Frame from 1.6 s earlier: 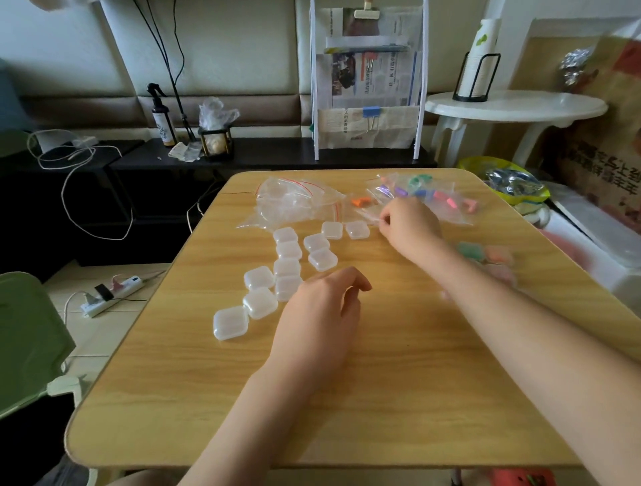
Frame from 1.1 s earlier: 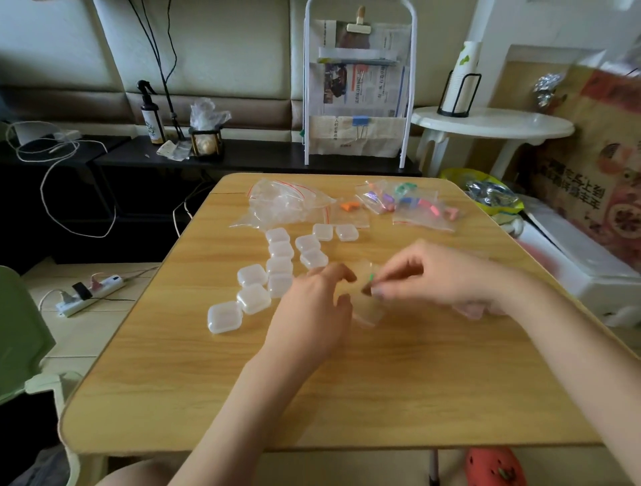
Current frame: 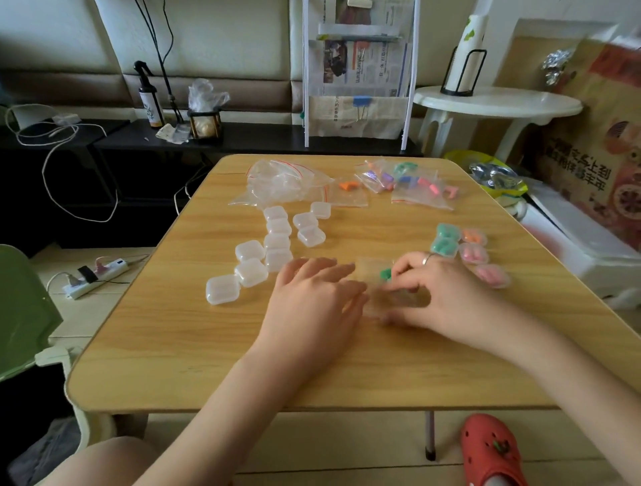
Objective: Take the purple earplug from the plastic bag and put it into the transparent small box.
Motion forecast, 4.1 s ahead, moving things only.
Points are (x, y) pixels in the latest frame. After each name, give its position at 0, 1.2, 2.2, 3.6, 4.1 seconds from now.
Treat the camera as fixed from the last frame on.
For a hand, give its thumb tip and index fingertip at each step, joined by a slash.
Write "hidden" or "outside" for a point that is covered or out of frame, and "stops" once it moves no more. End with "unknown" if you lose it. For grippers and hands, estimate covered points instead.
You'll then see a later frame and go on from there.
small clear zip bag: (383, 288) (393, 279) (386, 270) (421, 253) (412, 263)
pair of green earplugs: (387, 274) (402, 275) hidden (394, 248) (387, 261)
left hand: (360, 296)/(361, 296) (390, 278)/(389, 288) (383, 264)/(379, 297) (365, 250)/(368, 261) (378, 262)/(378, 271)
right hand: (374, 316)/(370, 289) (389, 289)/(396, 292) (381, 275)/(389, 305) (401, 264)/(399, 224) (394, 268)/(393, 253)

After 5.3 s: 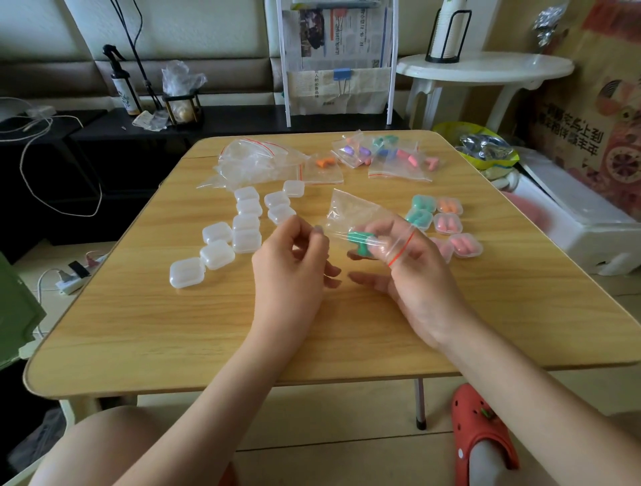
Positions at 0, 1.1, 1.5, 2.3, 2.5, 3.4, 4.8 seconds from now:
small clear zip bag: (365, 228) (258, 152) (278, 179) (278, 179) (278, 179) hidden hidden
pair of green earplugs: (361, 241) (344, 245) (341, 245) (336, 249) (347, 264) (355, 265) hidden
small transparent box: (288, 256) (288, 256) (288, 256) (294, 263) (295, 265) (319, 263) (340, 272)
left hand: (313, 232)/(316, 250) (247, 140)/(251, 150) (226, 152)/(209, 127) (301, 263)/(315, 239) (316, 271)/(315, 241) (320, 279)/(315, 245) (333, 269)/(351, 269)
right hand: (360, 238)/(359, 241) (342, 243)/(354, 245) (339, 245)/(353, 247) (338, 254)/(357, 256) (348, 263)/(349, 259) (327, 241)/(329, 251) (354, 229)/(335, 239)

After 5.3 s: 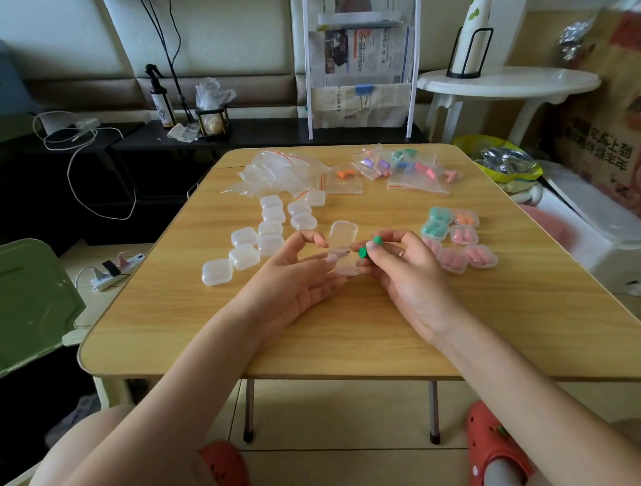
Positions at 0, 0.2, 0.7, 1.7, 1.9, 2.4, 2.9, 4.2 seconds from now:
pair of green earplugs: (369, 248) (365, 244) (345, 264) (345, 266) (344, 262) (348, 260) (353, 252) (337, 190)
small transparent box: (344, 253) (342, 253) (347, 254) (346, 257) (346, 257) (349, 254) (352, 253) (334, 191)
left hand: (338, 260)/(329, 246) (334, 258)/(337, 241) (340, 259)/(348, 246) (340, 271)/(347, 250) (341, 273)/(347, 248) (343, 269)/(341, 249) (345, 256)/(347, 246) (291, 240)/(293, 211)
right hand: (368, 246)/(369, 235) (365, 245)/(361, 238) (348, 262)/(341, 250) (354, 253)/(349, 250) (336, 267)/(338, 252) (337, 268)/(355, 247) (342, 258)/(347, 238) (335, 197)/(326, 192)

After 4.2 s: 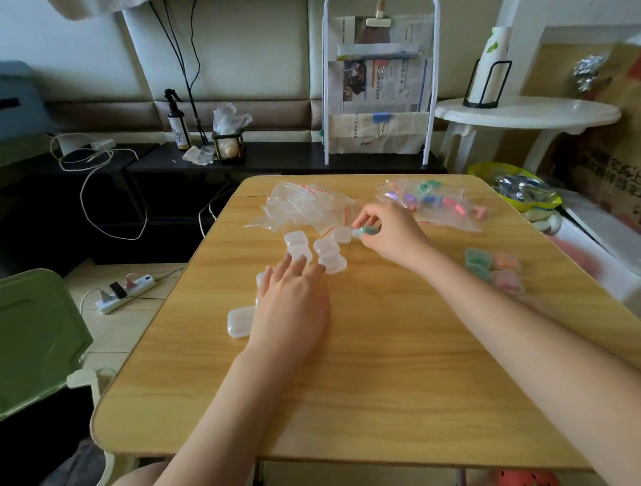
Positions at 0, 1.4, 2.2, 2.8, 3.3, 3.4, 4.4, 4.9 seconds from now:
pair of green earplugs: (369, 229) hidden (455, 272) stops
small transparent box: (366, 230) hidden (456, 272) stops
small clear zip bag: hidden hidden (404, 278) (418, 285) (409, 286) (411, 287) (438, 277) (429, 292)
small transparent box: hidden hidden (402, 340) (430, 360) stops
left hand: (322, 285)/(323, 252) (322, 282)/(321, 257) (423, 325)/(409, 303) (419, 285)/(404, 306) (407, 288)/(393, 313) (407, 288)/(394, 309) (378, 271)/(378, 268) (400, 283)/(387, 280)
right hand: (364, 235)/(355, 230) (382, 222)/(380, 228) (407, 299)/(426, 309) (391, 310)/(400, 320) (407, 292)/(420, 324) (411, 292)/(422, 319) (449, 285)/(421, 253) (411, 292)/(407, 267)

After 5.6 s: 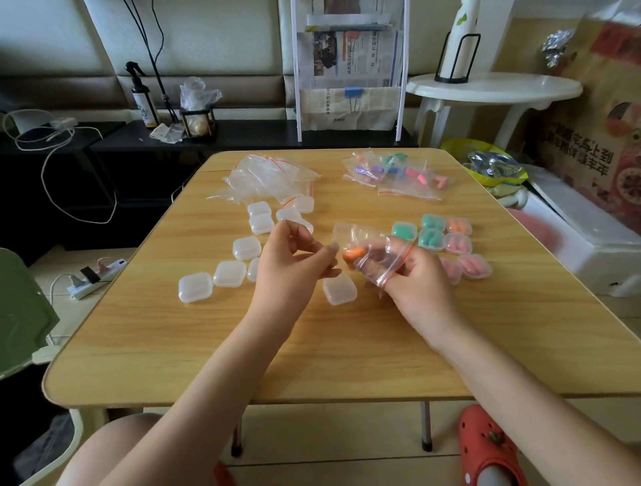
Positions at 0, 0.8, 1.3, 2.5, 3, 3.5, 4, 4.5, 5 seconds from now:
small clear zip bag: (369, 253) (339, 229) (324, 227) stops
pair of orange earplugs: (355, 255) (358, 256) (383, 252) (381, 271) (388, 272) (390, 274) (403, 262) (401, 241) (355, 267)
small transparent box: (340, 290) (340, 290) (340, 290) hidden (336, 247) (340, 259) (339, 269) (345, 259) (352, 262)
left hand: (333, 244)/(311, 241) (289, 231)/(313, 227) (305, 233)/(299, 204) (351, 285)/(354, 250) (336, 240)/(350, 248) (341, 246)/(356, 266) (328, 257)/(361, 271) (335, 255)/(329, 256) (341, 257)/(354, 260)
right hand: (351, 257)/(352, 249) (358, 260)/(354, 253) (382, 252)/(393, 260) (338, 259)/(349, 274) (344, 264)/(341, 233) (353, 261)/(347, 247) (374, 242)/(360, 239) (387, 240)/(391, 228) (351, 270)/(340, 254)

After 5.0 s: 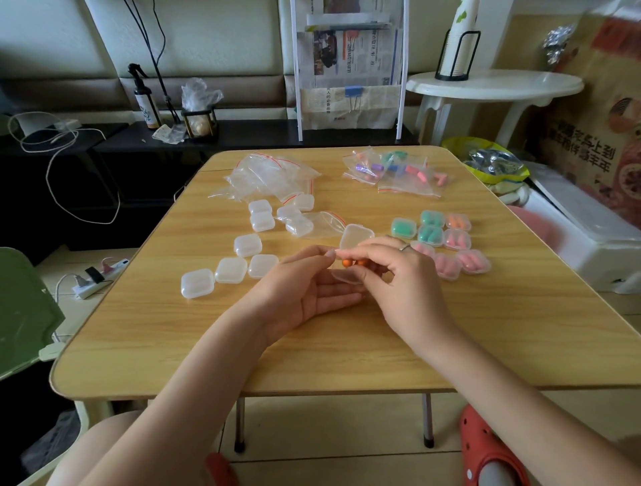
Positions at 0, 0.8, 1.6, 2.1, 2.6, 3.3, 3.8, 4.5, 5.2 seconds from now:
pair of orange earplugs: (354, 263) (352, 255) (340, 267) (342, 270) (348, 273) (347, 272) (341, 270) (351, 269) hidden
left hand: (341, 253)/(353, 256) (351, 263)/(351, 253) (337, 263)/(350, 258) (335, 254)/(351, 261) (346, 247)/(363, 268) (343, 281)/(363, 275) (339, 274)/(359, 265) (329, 243)/(358, 265) (344, 266)/(357, 266)
right hand: (350, 266)/(339, 249) (356, 257)/(357, 241) (367, 266)/(349, 254) (362, 266)/(343, 257) (363, 263)/(348, 257) (372, 270)/(360, 269) (375, 270)/(353, 270) (376, 244)/(365, 226) (342, 276)/(334, 253)

